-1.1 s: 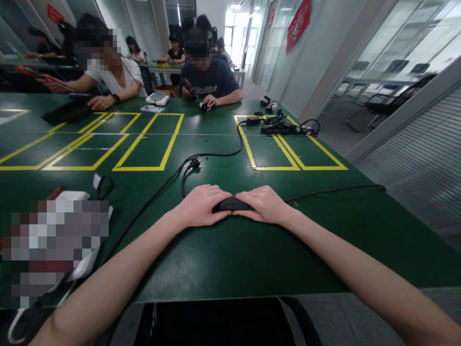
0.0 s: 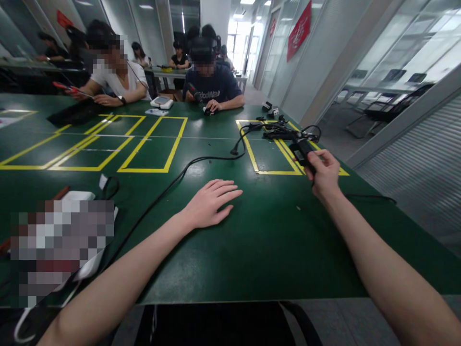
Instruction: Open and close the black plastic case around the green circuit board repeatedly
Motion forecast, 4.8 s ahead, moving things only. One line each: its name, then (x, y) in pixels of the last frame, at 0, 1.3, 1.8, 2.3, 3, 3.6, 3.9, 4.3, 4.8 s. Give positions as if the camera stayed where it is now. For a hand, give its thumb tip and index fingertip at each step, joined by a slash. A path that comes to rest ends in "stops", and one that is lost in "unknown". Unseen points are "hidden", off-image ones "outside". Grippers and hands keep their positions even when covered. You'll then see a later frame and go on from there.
green circuit board with black power cord: (305, 154) (312, 168) (311, 169) (314, 169) (238, 213) (236, 212) (236, 212) (235, 210) (233, 206)
black plastic case top half: (305, 152) (310, 166) (315, 167) (319, 168) (237, 204) (237, 198) (236, 198) (235, 196) (232, 191)
black plastic case bottom half: (304, 156) (309, 170) (307, 171) (306, 172) (241, 226) stops
left hand: (232, 206)/(243, 194) (232, 211)/(238, 205) (232, 210)/(239, 205) (232, 211)/(238, 206) (239, 222)/(231, 209) (235, 223)/(233, 208) (236, 225)/(234, 208) (232, 214)/(230, 203) (230, 208)/(228, 200)
right hand: (309, 152)/(316, 159) (314, 167)/(316, 168) (311, 166)/(337, 153) (308, 171)/(314, 167) (240, 222)/(231, 213) (238, 218)/(229, 210) (238, 217)/(229, 208) (238, 219)/(228, 201) (235, 217)/(226, 196)

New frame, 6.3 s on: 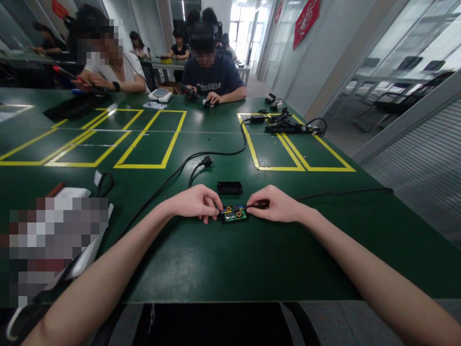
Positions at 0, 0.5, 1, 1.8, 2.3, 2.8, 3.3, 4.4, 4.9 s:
green circuit board with black power cord: (235, 213) (233, 207) stops
black plastic case top half: (230, 187) (230, 187) (230, 187) (230, 187) (230, 187) (229, 190) (231, 194) (231, 198) (232, 205)
black plastic case bottom half: (234, 219) (233, 212) stops
left hand: (218, 218)/(221, 216) (219, 213)/(220, 209) (217, 209)/(217, 210) (212, 211)/(217, 211) (216, 208)/(216, 215) (220, 219)/(223, 202) (220, 220)/(225, 203) (220, 221)/(225, 191) (222, 217)/(224, 207)
right hand: (246, 212)/(248, 216) (246, 206)/(246, 210) (244, 210)/(244, 211) (244, 216)/(244, 210) (243, 217)/(246, 217) (240, 203)/(232, 197) (245, 202)/(239, 202) (247, 202)/(238, 196) (247, 209)/(241, 202)

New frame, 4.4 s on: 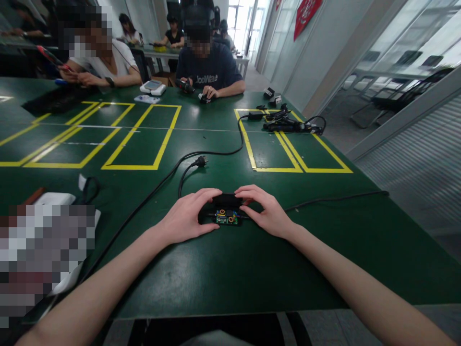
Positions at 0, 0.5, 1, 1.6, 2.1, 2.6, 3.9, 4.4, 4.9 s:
green circuit board with black power cord: (227, 217) (227, 217) (227, 220) (227, 219) (226, 219) (229, 221) (231, 223) (235, 231) (322, 141)
black plastic case top half: (227, 202) (227, 210) (229, 211) (228, 216) (226, 215) (229, 218) (230, 217) (235, 224) (320, 139)
black plastic case bottom half: (228, 222) (228, 222) (227, 222) (227, 223) (226, 224) (229, 225) (230, 225) (235, 234) (322, 144)
left hand: (215, 225)/(221, 195) (217, 222)/(219, 212) (217, 222)/(219, 215) (217, 224)/(224, 212) (216, 226)/(219, 217) (221, 228)/(223, 221) (227, 228)/(226, 214) (231, 232)/(228, 220) (229, 231)/(240, 220)
right hand: (243, 206)/(234, 200) (243, 215)/(236, 208) (238, 220)/(230, 208) (236, 227)/(234, 216) (236, 228)/(230, 215) (233, 229)/(226, 216) (232, 228)/(230, 215) (235, 242)/(239, 224) (328, 136)/(312, 147)

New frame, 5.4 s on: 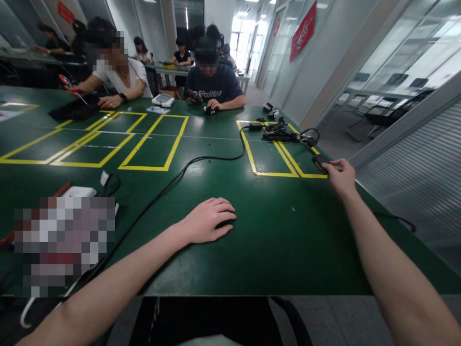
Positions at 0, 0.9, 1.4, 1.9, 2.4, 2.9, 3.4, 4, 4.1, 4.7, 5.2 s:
green circuit board with black power cord: (323, 164) (321, 171) (320, 172) (322, 172) (325, 172) (325, 172) (310, 174) (238, 221) (239, 218) (237, 215) (236, 211)
black plastic case top half: (323, 162) (321, 169) (322, 170) (323, 170) (325, 169) (325, 170) (311, 170) (232, 203) (231, 203) (232, 194) (232, 194)
black plastic case bottom half: (322, 167) (319, 173) (315, 174) (315, 173) (315, 172) (312, 172) (297, 174) (241, 230) (241, 230) (242, 226) (242, 226)
left hand: (232, 226)/(236, 221) (231, 225)/(234, 222) (230, 226)/(233, 223) (230, 226)/(233, 223) (230, 226)/(233, 223) (230, 227)/(233, 223) (230, 226)/(233, 224) (233, 233)/(235, 213) (232, 232)/(235, 210) (229, 226)/(236, 204) (225, 216)/(233, 205)
right hand: (317, 167)/(325, 168) (313, 174)/(318, 169) (327, 168)/(327, 167) unknown

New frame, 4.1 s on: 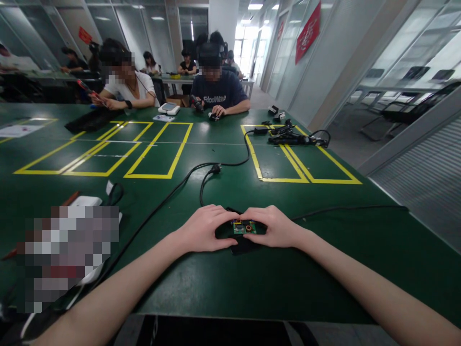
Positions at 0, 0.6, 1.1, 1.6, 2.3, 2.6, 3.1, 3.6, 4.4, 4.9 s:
green circuit board with black power cord: (244, 228) (242, 225) (241, 221) (237, 220) (233, 214) (234, 222) (235, 236) (233, 221) stops
black plastic case top half: (234, 213) (236, 204) stops
black plastic case bottom half: (245, 246) (245, 242) (245, 242) (245, 242) (245, 242) (245, 242) (239, 242) (235, 227) stops
left hand: (237, 243)/(240, 219) (234, 237)/(241, 213) (229, 225)/(238, 214) (226, 221)/(230, 215) (219, 212)/(223, 211) (218, 217)/(220, 218) (217, 234)/(221, 233) (218, 220)/(219, 221) (213, 223)/(219, 223) (216, 222)/(219, 225)
right hand: (246, 233)/(237, 224) (242, 230)/(235, 222) (241, 230)/(234, 213) (237, 225)/(239, 214) (250, 211)/(250, 212) (251, 216)/(251, 219) (251, 231)/(249, 232) (249, 219)/(246, 218) (250, 223)/(246, 222) (247, 230)/(246, 224)

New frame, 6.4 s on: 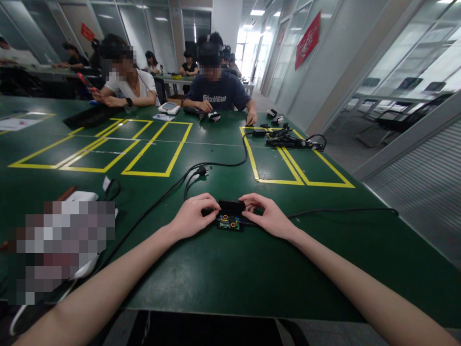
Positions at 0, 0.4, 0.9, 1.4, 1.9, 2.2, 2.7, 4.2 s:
black plastic case top half: (231, 207) (230, 209) (231, 220) (231, 220) (233, 221) (231, 222) (234, 221) (237, 216)
left hand: (215, 211)/(219, 214) (213, 212)/(214, 214) (207, 210)/(214, 213) (222, 232)/(228, 216) (225, 228)/(231, 216) (228, 230)/(229, 222) (232, 230)/(231, 218) (232, 224)/(238, 203)
right hand: (243, 213)/(238, 203) (242, 214)/(238, 204) (248, 208)/(236, 204) (242, 235)/(236, 218) (242, 233)/(236, 221) (234, 232)/(235, 225) (234, 231)/(236, 224) (241, 222)/(246, 219)

